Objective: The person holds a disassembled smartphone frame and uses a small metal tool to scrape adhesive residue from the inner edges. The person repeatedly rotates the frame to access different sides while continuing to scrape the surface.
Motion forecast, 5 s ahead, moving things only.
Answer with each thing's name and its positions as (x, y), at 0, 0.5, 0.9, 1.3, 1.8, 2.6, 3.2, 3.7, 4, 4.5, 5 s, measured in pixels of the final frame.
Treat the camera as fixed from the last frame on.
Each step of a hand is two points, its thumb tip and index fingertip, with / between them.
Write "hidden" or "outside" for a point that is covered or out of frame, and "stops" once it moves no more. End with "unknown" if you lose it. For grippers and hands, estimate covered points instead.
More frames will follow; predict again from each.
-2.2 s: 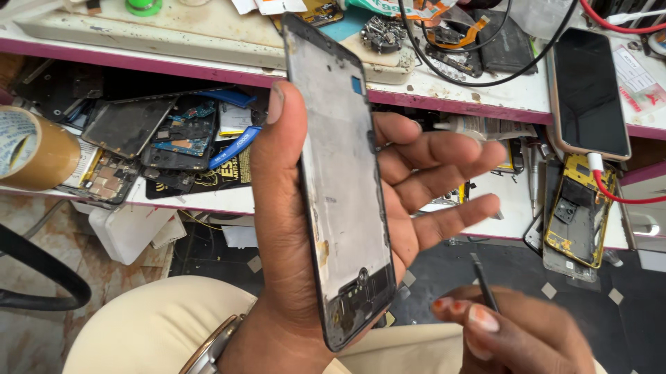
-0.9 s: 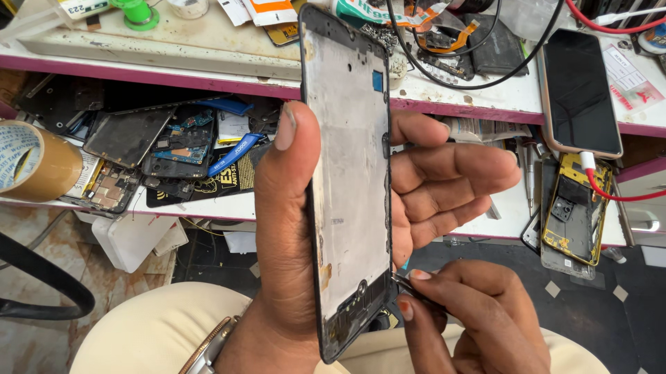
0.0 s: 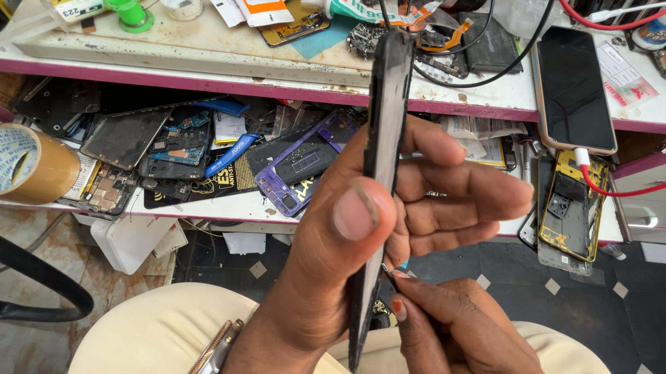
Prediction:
black and silver smartphone frame: (381, 187) (397, 208) (346, 203) (323, 195) (329, 192) (360, 198) (364, 207) (367, 205) (373, 209) (362, 209) (381, 216)
black metal tweezers: (395, 280) (409, 285) (417, 294) (600, 273) (474, 327) (439, 304) (435, 310) (426, 317) (439, 311) (429, 316) (474, 329)
left hand: (366, 180)/(454, 147) (385, 205)/(448, 195) (262, 145)/(409, 192) (224, 124)/(396, 164) (239, 125)/(400, 160) (289, 144)/(401, 204) (303, 148)/(406, 236) (300, 134)/(407, 212) (299, 131)/(407, 217) (287, 142)/(396, 221) (316, 150)/(425, 218)
right hand: (399, 300)/(403, 279) (413, 297)/(420, 292) (427, 310)/(429, 290) (583, 316)/(574, 267) (482, 349)/(483, 318) (447, 325)/(464, 306) (442, 332)/(465, 309) (439, 334)/(460, 320) (440, 323)/(465, 313) (435, 324)/(457, 314) (455, 319)/(475, 311)

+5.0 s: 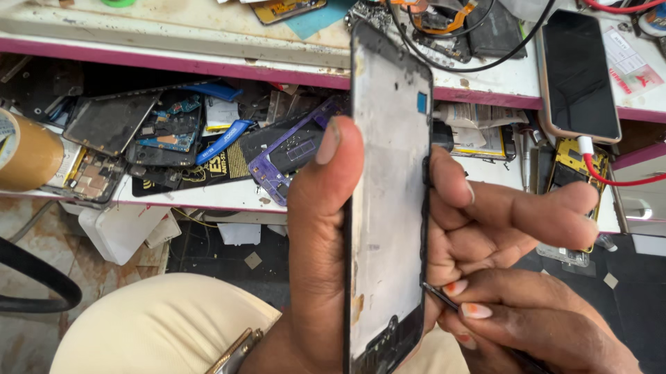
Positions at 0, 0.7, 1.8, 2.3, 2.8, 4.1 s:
black and silver smartphone frame: (389, 206) (389, 202) (373, 203) (356, 194) (359, 199) (446, 208)
black metal tweezers: (479, 324) (448, 302) (490, 335) (506, 331) (500, 331) (483, 324)
left hand: (317, 132)/(441, 208) (320, 133)/(441, 204) (308, 115)/(422, 203) (272, 106)/(427, 174) (274, 99)/(428, 161) (487, 206)/(490, 189)
right hand: (459, 314)/(482, 306) (455, 316)/(480, 309) (449, 319)/(460, 307) (466, 311)/(487, 303) (463, 310)/(481, 302) (427, 284)/(428, 271)

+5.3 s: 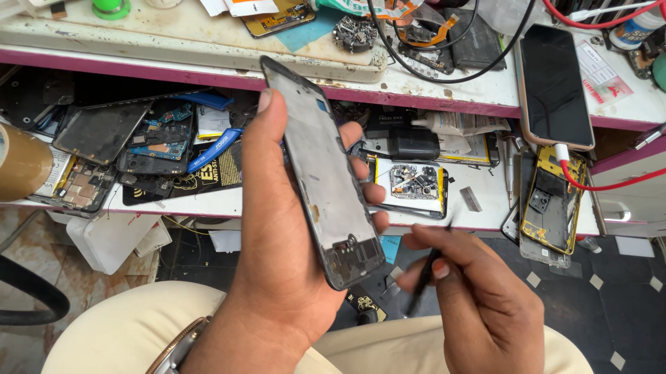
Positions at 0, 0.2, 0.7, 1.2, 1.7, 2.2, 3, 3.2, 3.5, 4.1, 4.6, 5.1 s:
black and silver smartphone frame: (327, 179) (347, 189) (365, 192) (396, 197) (403, 200) (386, 177) (383, 174) (388, 173) (401, 177) (421, 197) (417, 193) (397, 185)
black metal tweezers: (426, 272) (443, 260) (432, 254) (437, 252) (435, 252) (463, 241) (440, 249) (434, 255) (430, 253) (430, 258) (435, 252) (444, 252)
left hand: (256, 104)/(356, 129) (311, 115)/(384, 136) (401, 211)/(403, 153) (422, 223)/(424, 213) (434, 233)/(428, 237) (410, 203)/(416, 150) (417, 234)/(439, 151) (412, 246)/(440, 149) (426, 236)/(450, 167) (428, 255)/(462, 187) (439, 252)/(460, 191) (423, 243)/(456, 173)
right hand: (441, 263)/(421, 230) (453, 260)/(473, 212) (431, 270)/(442, 238) (439, 260)/(442, 232) (439, 256)/(439, 240) (453, 251)/(470, 244) (443, 262)/(446, 261) (443, 263)/(437, 267) (438, 264)/(434, 268) (435, 269)/(433, 274) (441, 266)/(439, 272) (453, 264)/(448, 269)

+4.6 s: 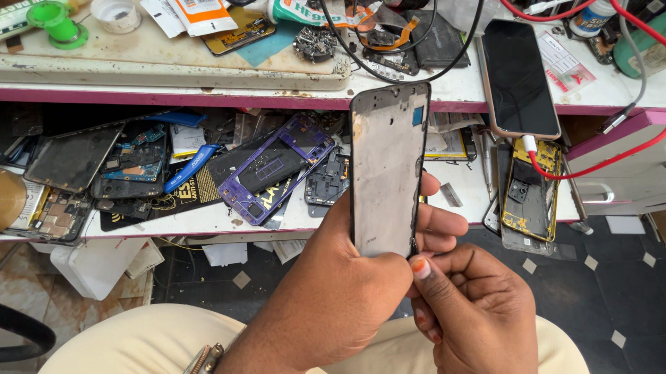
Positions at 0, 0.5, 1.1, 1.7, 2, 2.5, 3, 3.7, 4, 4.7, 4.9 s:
black and silver smartphone frame: (386, 197) (364, 191) (367, 187) (388, 200) (379, 198) (357, 184) (358, 184) (366, 182) (362, 181) (373, 181) (374, 181)
black metal tweezers: (416, 252) (424, 252) (413, 252) (412, 255) (414, 249) (436, 255) (439, 268) stops
left hand: (411, 254)/(428, 192) (392, 247)/(420, 175) (390, 243)/(416, 173) (408, 252)/(426, 197) (409, 243)/(425, 192) (382, 243)/(406, 168) (375, 240)/(396, 172) (393, 231)/(406, 177) (392, 232)/(404, 175) (388, 248)/(408, 192) (387, 247)/(407, 188)
right hand: (423, 266)/(422, 272) (433, 263)/(430, 268) (417, 264)/(421, 269) (417, 264)/(417, 273) (421, 263)/(420, 275) (430, 262)/(443, 252) (422, 267)/(435, 252) (423, 264)/(430, 247) (422, 264)/(428, 248) stops

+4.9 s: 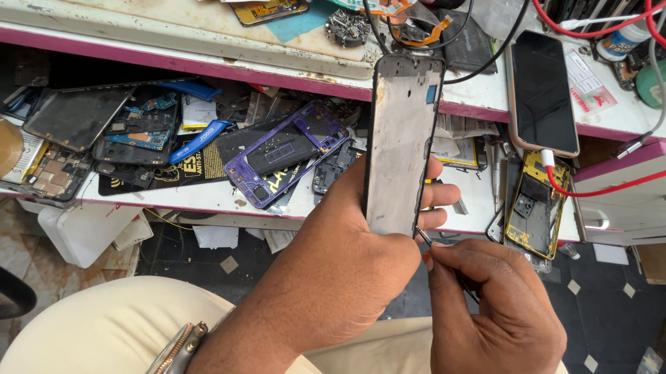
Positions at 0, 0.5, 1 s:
black and silver smartphone frame: (401, 171) (384, 167) (378, 177)
left hand: (406, 240)/(433, 183) (404, 225)/(426, 168) (395, 221)/(419, 174)

